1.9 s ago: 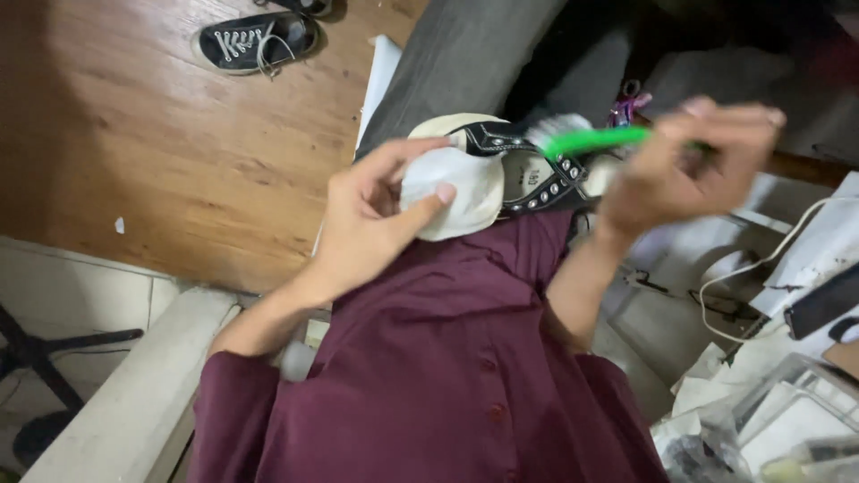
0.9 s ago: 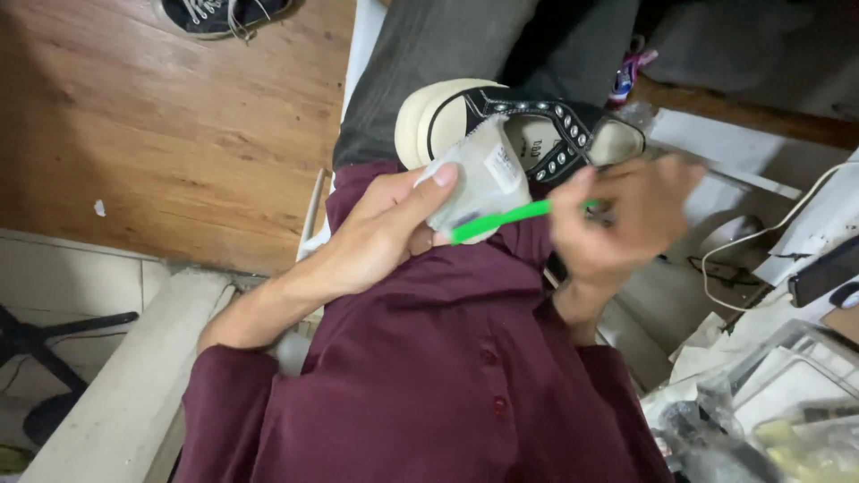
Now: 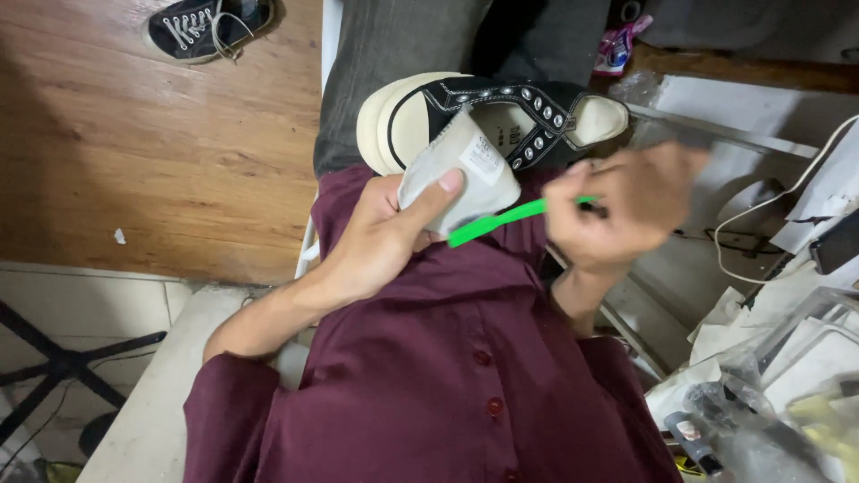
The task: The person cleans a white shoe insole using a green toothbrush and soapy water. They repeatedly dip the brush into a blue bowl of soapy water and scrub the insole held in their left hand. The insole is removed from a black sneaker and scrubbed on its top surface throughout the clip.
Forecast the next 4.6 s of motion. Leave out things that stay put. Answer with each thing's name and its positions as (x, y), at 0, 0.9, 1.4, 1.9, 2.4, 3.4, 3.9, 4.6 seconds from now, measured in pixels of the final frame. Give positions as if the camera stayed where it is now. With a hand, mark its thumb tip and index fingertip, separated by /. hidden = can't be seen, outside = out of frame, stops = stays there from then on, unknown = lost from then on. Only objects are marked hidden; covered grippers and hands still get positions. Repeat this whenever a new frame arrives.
green toothbrush: (521, 212) (543, 197) (538, 199) (554, 203) (518, 231) (509, 228) (526, 191) (540, 146)
left hand: (454, 181)/(414, 231) (449, 188)/(423, 244) (448, 192)/(434, 241) (433, 185)/(426, 226) (428, 185)/(432, 214) (428, 185)/(421, 226) (416, 200)/(414, 237) (423, 178)/(398, 217)
right hand: (595, 161)/(596, 204) (622, 158)/(608, 197) (607, 150)/(606, 196) (621, 139)/(615, 195) (589, 160)/(594, 209) (580, 153)/(582, 206) (590, 127)/(591, 182) (598, 102)/(600, 141)

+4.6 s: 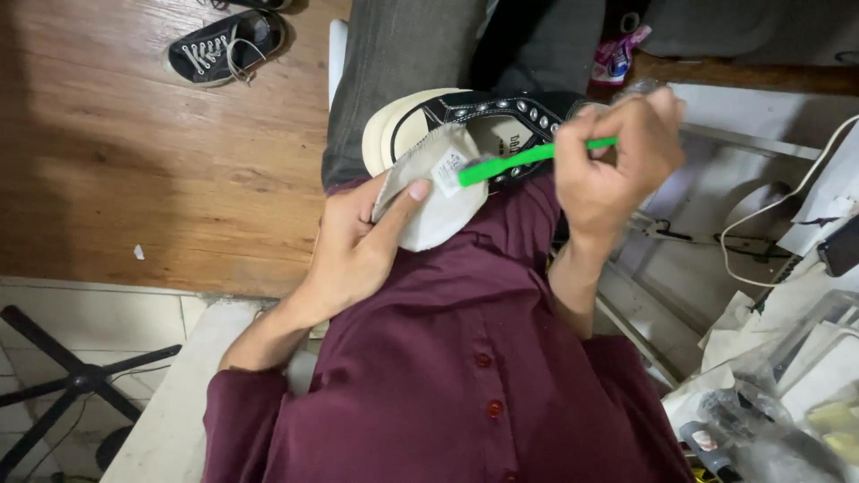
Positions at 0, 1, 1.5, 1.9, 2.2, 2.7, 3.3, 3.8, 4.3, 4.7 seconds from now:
green toothbrush: (530, 156) (487, 141) (440, 175) (469, 150) (465, 148) (462, 151) (484, 133) (471, 161) (450, 178) (462, 167)
black laceless sneaker with white tongue: (467, 150) (452, 159) (441, 157) (446, 156) (448, 160) (452, 159) (456, 158) (458, 157) (455, 155) (455, 151)
left hand: (417, 189)/(394, 226) (415, 202)/(421, 156) (416, 214)/(417, 162) (420, 211)/(421, 159) (420, 214)/(420, 165) (423, 211)/(426, 173) (422, 213)/(418, 168) (430, 211)/(425, 161) stops
right hand: (584, 113)/(586, 149) (535, 90)/(547, 125) (488, 111)/(505, 150) (519, 90)/(534, 131) (513, 89)/(530, 131) (516, 88)/(534, 132) (526, 87)/(547, 126) (523, 102)/(542, 140) (513, 109)/(527, 142) (519, 110)/(533, 148)

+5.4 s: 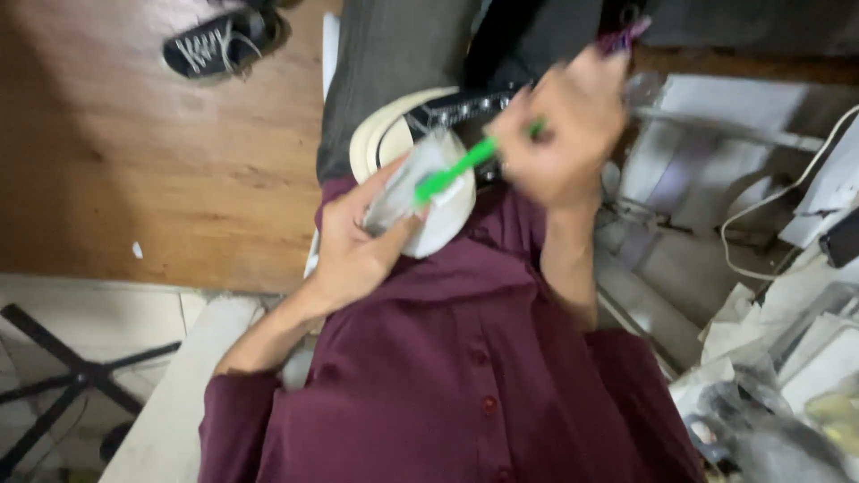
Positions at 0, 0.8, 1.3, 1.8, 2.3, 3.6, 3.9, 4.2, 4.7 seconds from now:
green toothbrush: (474, 157) (505, 158) (477, 175) (451, 189) (445, 166) (462, 142) (475, 138) (481, 116) (440, 157)
left hand: (418, 209)/(412, 152) (398, 179)/(415, 161) (389, 175)/(405, 147) (384, 177)/(403, 154) (362, 165)/(403, 156) (347, 161)/(399, 148) (351, 161)/(396, 157) (361, 159)/(409, 156) (370, 154)/(415, 146)
right hand: (531, 88)/(547, 130) (554, 114)/(566, 150) (543, 113)/(551, 149) (518, 108)/(532, 150) (498, 88)/(522, 136) (516, 69)/(533, 109) (530, 71)/(550, 115) (535, 53)/(555, 103) (499, 61)/(521, 99)

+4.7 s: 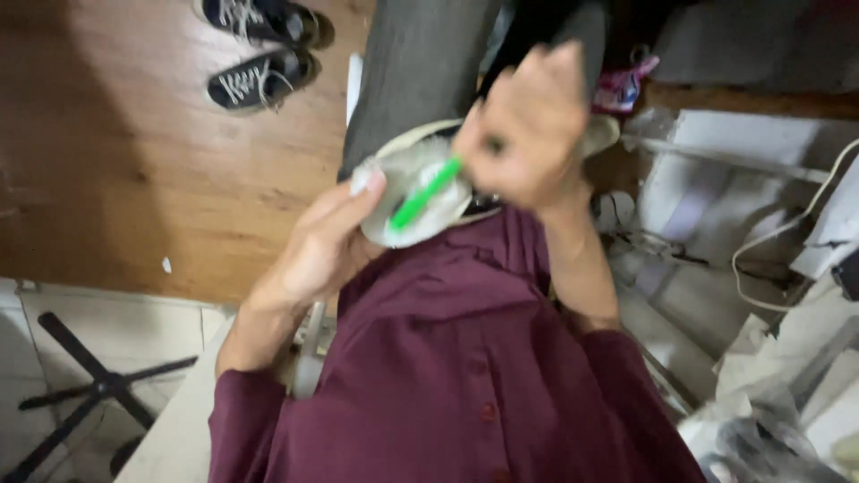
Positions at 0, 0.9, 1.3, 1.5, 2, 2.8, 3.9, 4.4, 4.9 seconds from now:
green toothbrush: (440, 180) (438, 164) (485, 131) (465, 163) (449, 189) hidden hidden (481, 177) (452, 201)
black laceless sneaker with white tongue: (454, 169) (452, 170) (454, 167) (451, 167) (455, 169) (472, 177) (476, 171) (458, 165) (459, 172)
left hand: (378, 177)/(419, 171) (358, 180)/(404, 162) (355, 177)/(396, 166) (347, 173)/(397, 152) (350, 171)/(411, 155) (367, 159)/(403, 158) (368, 159)/(403, 142) (360, 177)/(411, 164) (348, 193)/(393, 181)
right hand: (492, 96)/(512, 129) (495, 97)/(509, 137) (527, 96)/(538, 129) (519, 114)/(530, 144) (503, 132)/(515, 169) unknown

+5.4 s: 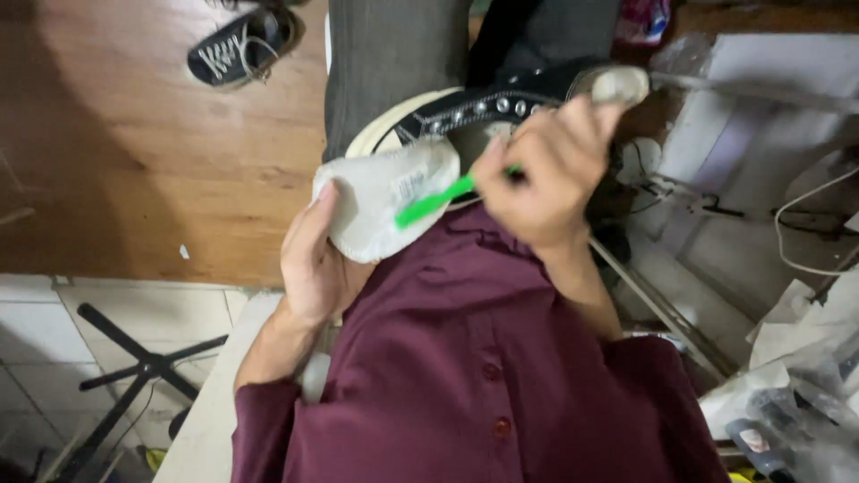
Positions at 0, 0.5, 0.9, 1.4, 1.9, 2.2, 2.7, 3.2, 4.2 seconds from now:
green toothbrush: (456, 189) (528, 157) (530, 193) (590, 214) (493, 210) (509, 235) (481, 224) (448, 232) (473, 239)
black laceless sneaker with white tongue: (456, 153) (472, 139) (483, 137) (482, 138) (457, 141) (452, 148) (442, 149) (442, 163) (428, 152)
left hand: (331, 185)/(381, 167) (401, 204)/(401, 177) (436, 195)/(434, 169) (406, 199)/(389, 222) (401, 230)/(404, 219) (382, 215)/(397, 209) (366, 220)/(381, 234) (369, 239)/(385, 249) (371, 241)/(358, 266)
right hand: (511, 122)/(532, 165) (547, 156)/(565, 146) (577, 207)/(576, 200) (594, 218)/(587, 203) (487, 206)/(497, 195) (486, 218)/(499, 212) (462, 212)/(469, 207) (453, 230)/(454, 216) (452, 222)/(452, 218)

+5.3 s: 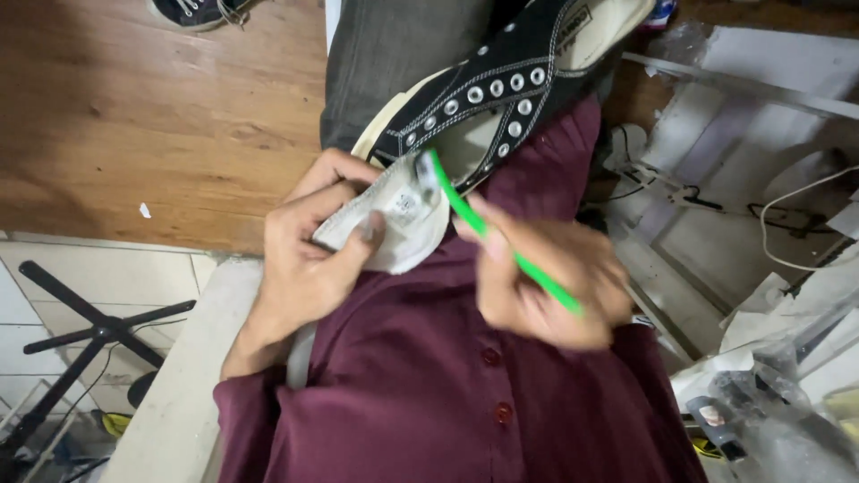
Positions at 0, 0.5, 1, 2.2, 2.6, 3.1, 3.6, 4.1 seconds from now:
green toothbrush: (494, 237) (477, 207) (488, 224) (491, 206) (467, 228) (455, 220) (494, 235) (536, 223)
black laceless sneaker with white tongue: (459, 137) (460, 142) (470, 136) (485, 137) (473, 138) (471, 138) (467, 145) (506, 125)
left hand: (379, 210)/(376, 235) (380, 211)/(375, 235) (388, 214)/(373, 242) (407, 216)/(391, 238) (402, 221)/(381, 243) (402, 232)/(363, 246) (406, 248)/(385, 261) (453, 246)/(448, 260)
right hand: (473, 214)/(478, 190) (474, 198)/(488, 181) (483, 205)/(496, 206) (494, 206)/(509, 227) (461, 248)/(470, 230) (473, 253)/(462, 239) (495, 247)/(494, 262) (528, 212)/(548, 231)

